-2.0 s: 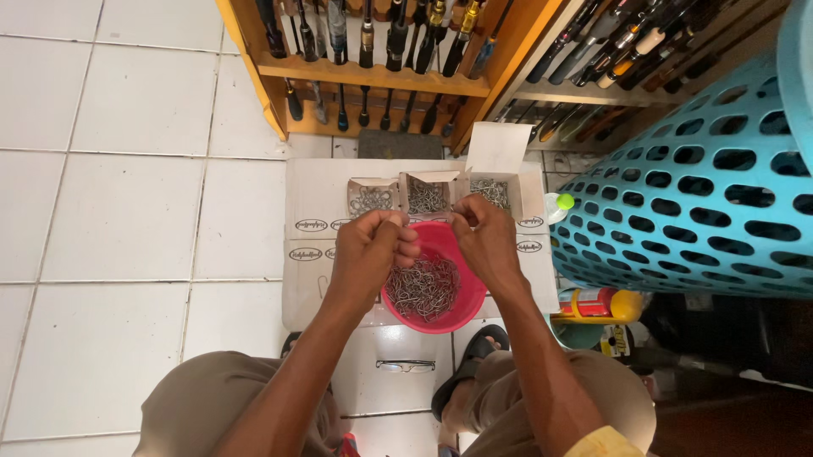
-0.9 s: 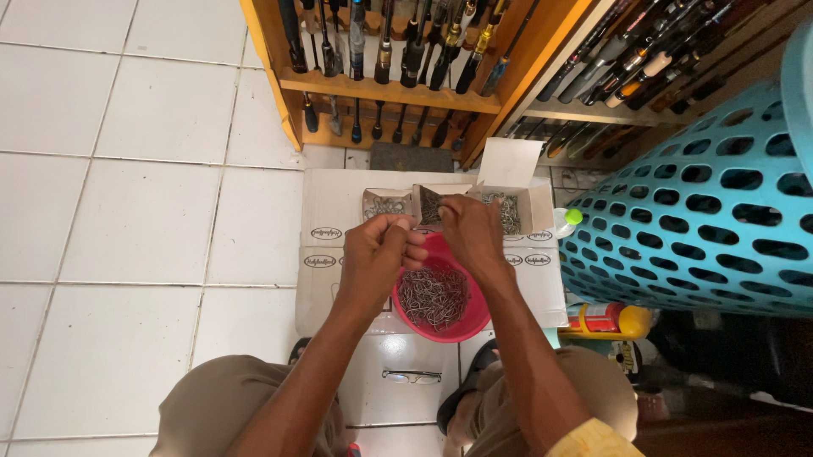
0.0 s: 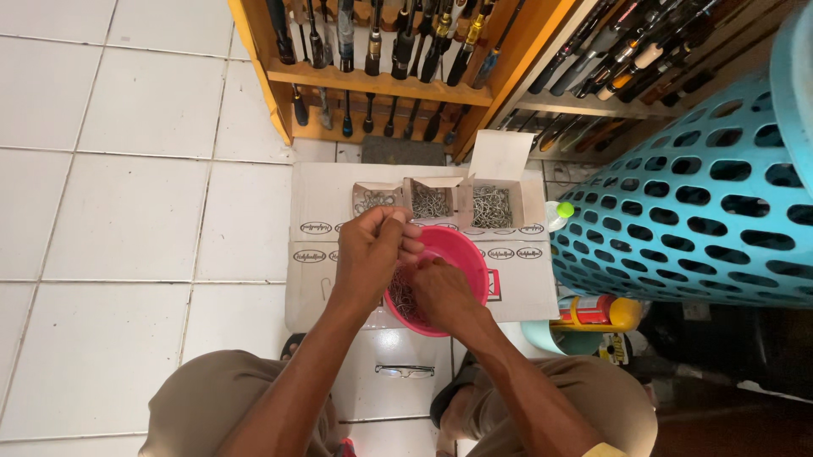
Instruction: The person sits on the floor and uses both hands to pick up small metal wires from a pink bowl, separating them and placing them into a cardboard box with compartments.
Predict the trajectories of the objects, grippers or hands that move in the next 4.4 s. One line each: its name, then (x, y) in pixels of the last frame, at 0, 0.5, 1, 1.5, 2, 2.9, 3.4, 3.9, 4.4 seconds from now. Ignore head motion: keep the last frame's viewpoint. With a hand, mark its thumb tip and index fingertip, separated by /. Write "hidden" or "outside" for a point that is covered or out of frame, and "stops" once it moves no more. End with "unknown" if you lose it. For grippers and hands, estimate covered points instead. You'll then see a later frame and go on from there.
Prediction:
small bunch of metal fish hooks: hidden hidden hidden (424, 263) (427, 268) (403, 229) (400, 224) hidden hidden
silver fish hook: hidden hidden (435, 264) (447, 265) (439, 262) (456, 213) (444, 204) hidden hidden
left hand: (399, 217)/(414, 217) (403, 218)/(416, 219) (406, 223)/(421, 225) (424, 237)/(433, 249) (432, 238)/(447, 261) (392, 225)/(411, 218) (387, 222)/(406, 213) stops
right hand: (424, 291)/(420, 286) (434, 272)/(429, 278) (448, 267)/(437, 261) (462, 261)/(444, 258) (449, 263)/(439, 249) (459, 221)/(455, 207) (447, 205)/(446, 197) (421, 284)/(421, 274) (423, 291)/(423, 293)

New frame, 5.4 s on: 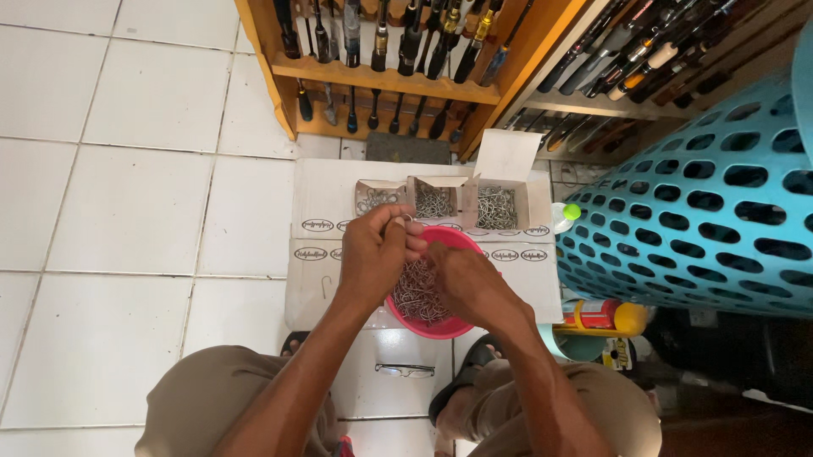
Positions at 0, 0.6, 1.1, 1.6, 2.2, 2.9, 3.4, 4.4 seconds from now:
small bunch of metal fish hooks: (406, 222) (415, 232) (428, 255) (424, 250) (420, 250) (419, 256) (403, 228) (394, 220)
silver fish hook: hidden (434, 260) (447, 261) (442, 263) (441, 269) (429, 260) (464, 213) (445, 196)
left hand: (395, 222)/(415, 214) (404, 230)/(423, 222) (431, 263)/(444, 257) (427, 255)/(435, 255) (420, 228)/(437, 236) (415, 216)/(442, 237) (392, 210)/(410, 212) (382, 202)/(402, 204)
right hand: (448, 279)/(433, 270) (449, 267)/(440, 269) (465, 255)/(452, 261) (459, 265)/(447, 267) (442, 258)/(432, 248) (435, 248)/(433, 247) (469, 219)/(469, 219) (448, 202)/(448, 203)

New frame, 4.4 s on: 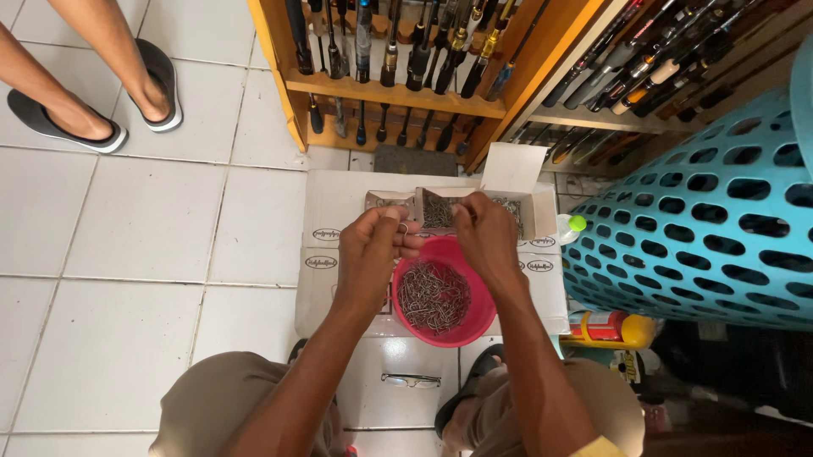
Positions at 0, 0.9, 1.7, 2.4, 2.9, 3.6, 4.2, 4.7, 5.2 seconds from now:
small bunch of metal fish hooks: (403, 230) (414, 235) (430, 263) hidden hidden (428, 259) (435, 246) hidden hidden
left hand: (391, 212)/(411, 214) (405, 219)/(420, 220) (428, 241)/(439, 252) (433, 266)/(438, 271) (436, 264)/(443, 270) (423, 236)/(439, 244) (440, 254)/(442, 258) (380, 225)/(384, 233) (373, 217)/(384, 219)
right hand: (455, 212)/(454, 213) (433, 308)/(433, 304) (457, 283)/(448, 284) (468, 278)/(460, 282) (449, 270)/(438, 260) (431, 257)/(430, 263) (449, 240)/(445, 245) (454, 237)/(447, 229) (448, 247)/(437, 240)

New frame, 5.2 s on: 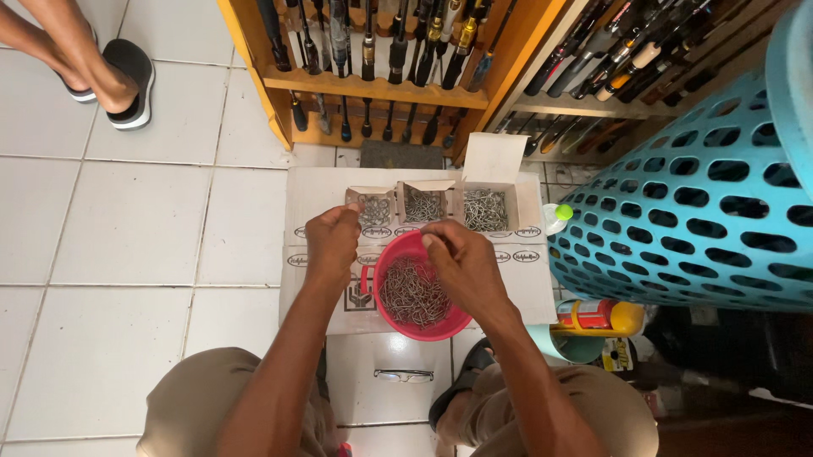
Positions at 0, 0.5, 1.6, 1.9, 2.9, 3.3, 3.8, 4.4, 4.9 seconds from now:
silver fish hook: hidden hidden (420, 243) (417, 236) (407, 246) (411, 250) (435, 225) (445, 199) hidden
left hand: (355, 211)/(366, 213) (378, 208)/(392, 207) (426, 241)/(427, 243) (411, 235)/(415, 245) (404, 211)/(429, 235) (408, 212)/(431, 241) (404, 214)/(422, 240) (381, 204)/(405, 226) (381, 200)/(406, 220)
right hand: (427, 239)/(417, 232) (413, 299)/(407, 288) (424, 253)/(412, 257) (422, 244)/(412, 233) (413, 248)/(411, 241) (420, 248)/(419, 253) (442, 222)/(435, 223) (450, 204)/(448, 193) (416, 265)/(406, 262)

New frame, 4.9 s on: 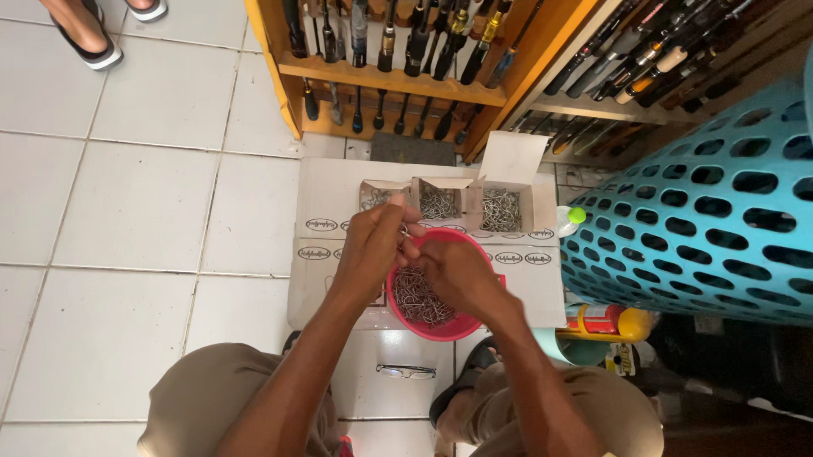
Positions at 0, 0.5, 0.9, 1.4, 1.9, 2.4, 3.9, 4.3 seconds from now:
silver fish hook: hidden hidden hidden (435, 255) (435, 242) (446, 237) (440, 247) (422, 263)
left hand: (400, 198)/(422, 219) (402, 203)/(422, 221) (406, 203)/(424, 224) (431, 244)/(436, 252) (422, 228)/(430, 235) (429, 234)/(436, 241) (419, 219)/(433, 238) (421, 210)/(446, 243)
right hand: (428, 265)/(417, 261) (424, 282)/(416, 279) (431, 278)/(426, 277) (439, 263)/(435, 260) (437, 269)/(429, 262) (440, 256)/(437, 263) (450, 239)/(442, 228) (426, 256)/(417, 252)

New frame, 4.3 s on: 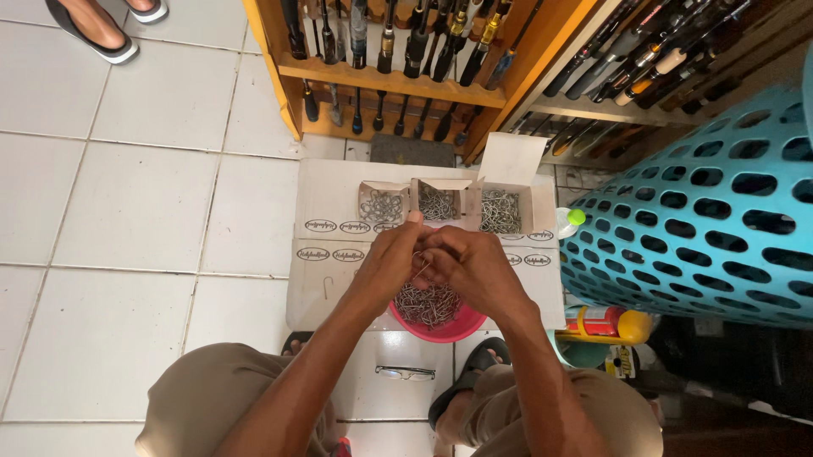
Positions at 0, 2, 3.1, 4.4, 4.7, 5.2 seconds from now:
right hand: (426, 256)/(417, 251) (428, 263)/(420, 260) (446, 267)/(438, 269) (452, 268)/(440, 271) (459, 261)/(439, 256) (454, 258)/(443, 254)

